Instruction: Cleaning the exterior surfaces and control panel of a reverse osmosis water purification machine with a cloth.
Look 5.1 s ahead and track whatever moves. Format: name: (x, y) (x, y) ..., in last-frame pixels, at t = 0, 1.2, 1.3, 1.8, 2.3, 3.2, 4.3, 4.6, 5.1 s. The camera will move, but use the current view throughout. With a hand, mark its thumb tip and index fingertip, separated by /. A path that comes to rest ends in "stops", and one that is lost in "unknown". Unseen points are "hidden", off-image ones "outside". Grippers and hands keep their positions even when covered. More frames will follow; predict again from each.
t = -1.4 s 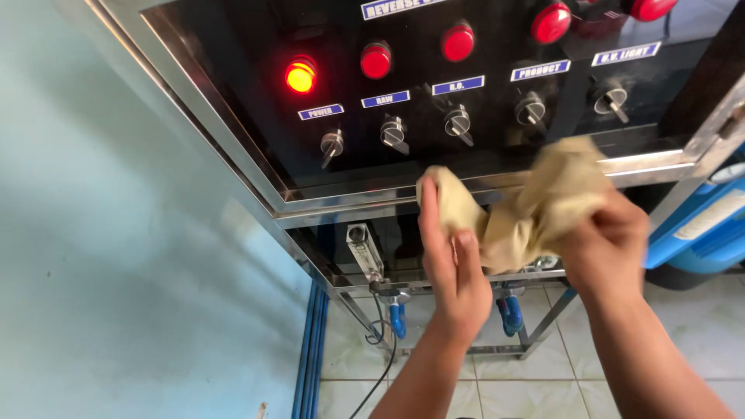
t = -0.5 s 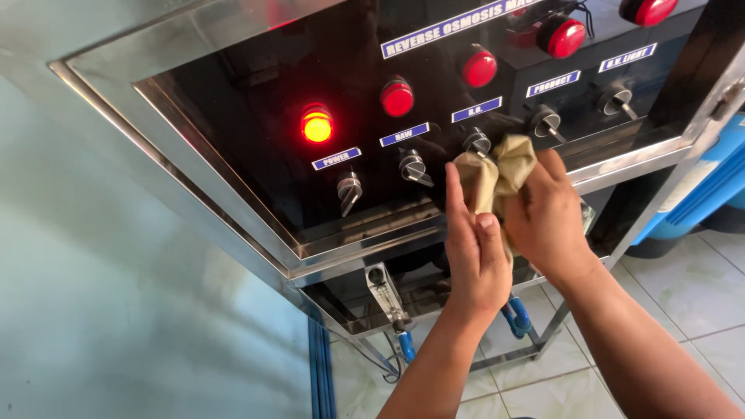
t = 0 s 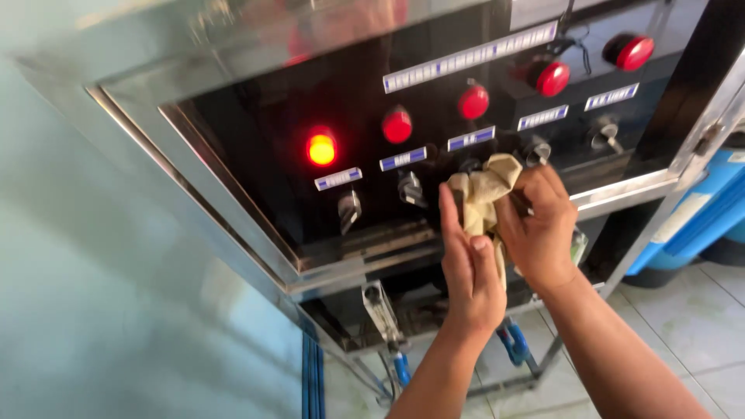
beige cleaning cloth: (483, 196) (406, 224) (408, 225) (414, 224) (363, 267) (687, 272) outside (744, 93) outside
left hand: (480, 236)/(444, 190) (379, 258)/(381, 199) (382, 258)/(382, 201) (382, 273)/(382, 209) (325, 324)/(306, 263) (687, 344)/(684, 287) outside outside outside
right hand: (500, 191)/(503, 184) (430, 218)/(421, 191) (434, 223)/(426, 195) (427, 217)/(436, 205) (384, 265)/(382, 247) (671, 297)/(692, 271) outside (736, 120)/(724, 96) outside

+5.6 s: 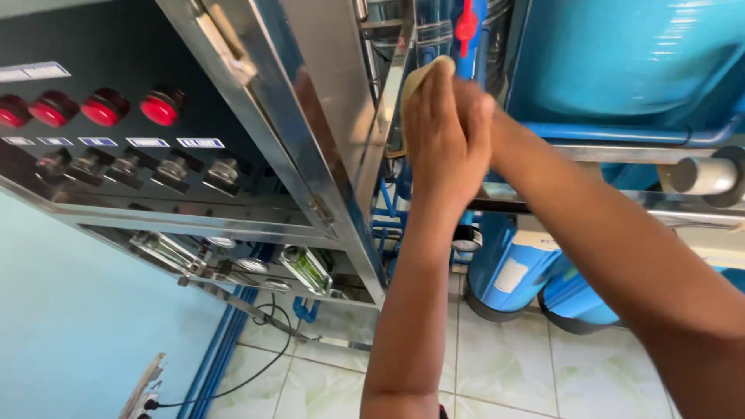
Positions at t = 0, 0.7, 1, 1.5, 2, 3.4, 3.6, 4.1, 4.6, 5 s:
beige cleaning cloth: (419, 79) (368, 125) (383, 170) (416, 174) (535, 183) (669, 214) (633, 219) (489, 131) (580, 165) outside
left hand: (482, 105)/(447, 72) (438, 101)/(398, 74) (469, 199)/(415, 142) (447, 232)/(421, 197) (561, 252)/(551, 195) (713, 308)/(705, 250) (656, 288)/(662, 245) (493, 146)/(484, 113) (585, 136)/(568, 117) outside
right hand: (420, 133)/(414, 114) (387, 172)/(373, 153) (408, 197)/(389, 173) (437, 217)/(421, 188) (564, 227)/(547, 192) (717, 277)/(702, 240) (684, 273)/(672, 231) (488, 142)/(481, 118) (573, 145)/(580, 137) outside

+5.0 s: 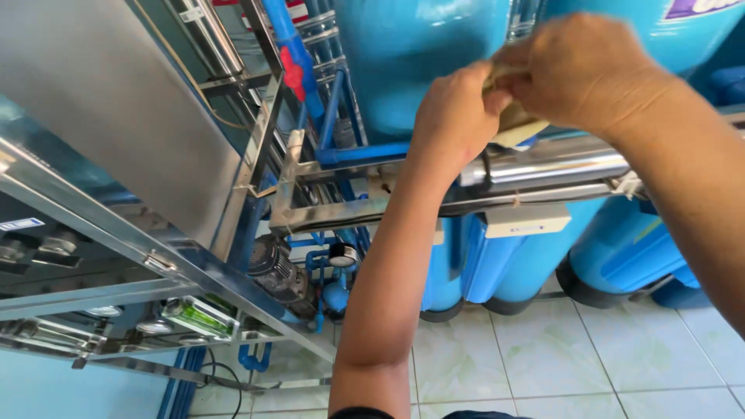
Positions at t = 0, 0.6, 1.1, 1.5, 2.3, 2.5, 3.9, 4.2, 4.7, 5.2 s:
beige cleaning cloth: (510, 111) (629, 125) (719, 143) (424, 214) (556, 201) (570, 218) outside outside outside (608, 123)
left hand: (500, 88)/(488, 58) (641, 188)/(631, 151) (687, 210)/(693, 187) (429, 259)/(428, 238) (575, 259)/(562, 212) (588, 280)/(583, 235) outside outside outside (627, 198)/(615, 137)
right hand: (505, 86)/(502, 58) (669, 188)/(647, 150) (703, 218)/(702, 178) (441, 261)/(429, 236) (581, 246)/(560, 226) (586, 259)/(580, 240) outside outside outside (639, 192)/(612, 163)

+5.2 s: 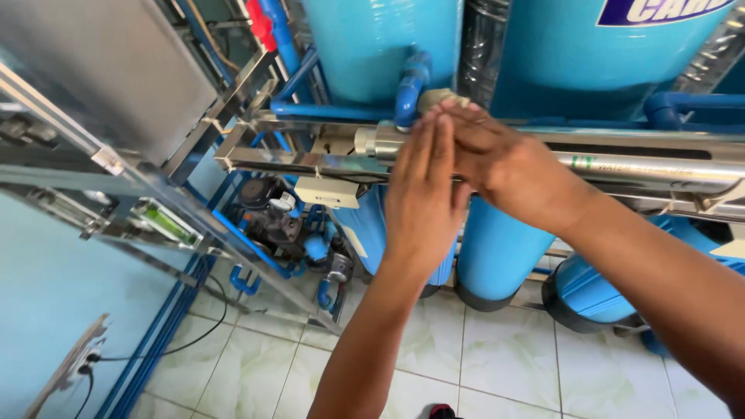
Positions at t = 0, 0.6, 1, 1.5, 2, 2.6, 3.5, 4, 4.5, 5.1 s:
beige cleaning cloth: (442, 102) outside outside (594, 197) (723, 236) outside outside outside outside outside
left hand: (464, 181)/(441, 116) outside outside (628, 277)/(610, 225) outside outside outside outside outside outside
right hand: (467, 176)/(432, 140) outside outside (602, 250)/(581, 215) outside outside outside outside outside outside

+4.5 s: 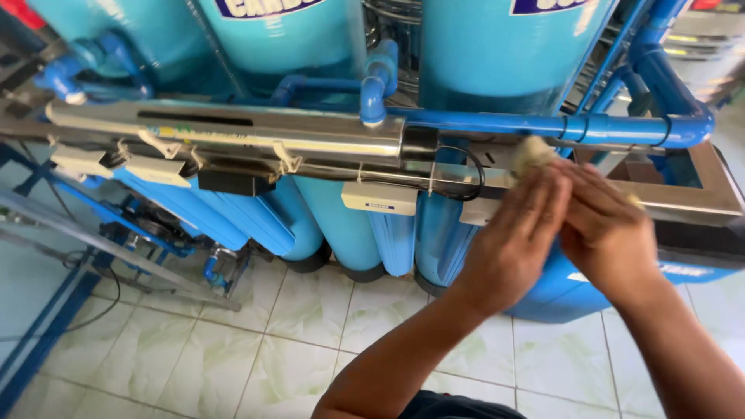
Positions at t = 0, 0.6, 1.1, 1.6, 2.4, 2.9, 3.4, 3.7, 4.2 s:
beige cleaning cloth: (534, 159) (504, 152) (705, 172) (645, 94) (559, 115) (728, 108) outside outside (650, 54)
left hand: (539, 221)/(559, 177) (552, 217)/(554, 162) outside outside (693, 127)/(574, 94) outside outside (726, 111)/(728, 65) (628, 57)/(640, 20)
right hand: (558, 208)/(546, 182) (533, 204)/(529, 160) (741, 245)/(743, 205) (710, 144)/(696, 106) (589, 154)/(554, 128) outside outside outside/(744, 98) (656, 72)/(644, 59)

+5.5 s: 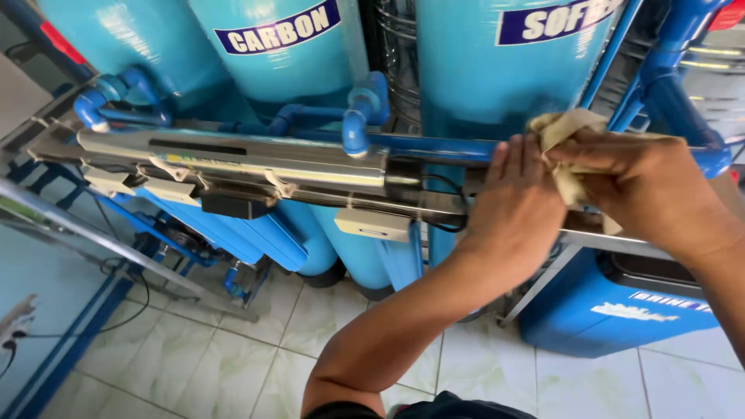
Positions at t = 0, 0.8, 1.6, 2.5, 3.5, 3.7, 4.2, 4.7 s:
beige cleaning cloth: (568, 145) (352, 111) (310, 142) (231, 132) (205, 136) (157, 134) (155, 129) (439, 184)
left hand: (535, 202)/(530, 168) (344, 184)/(343, 126) (320, 227)/(308, 160) (252, 223)/(211, 133) (199, 187)/(159, 121) (146, 188)/(97, 119) (175, 206)/(114, 132) (428, 324)/(422, 222)
right hand: (585, 187)/(556, 150) (357, 177)/(355, 114) (315, 169)/(306, 111) (254, 171)/(247, 132) (195, 165)/(182, 125) (132, 152)/(113, 115) (156, 173)/(129, 131) (430, 229)/(439, 194)

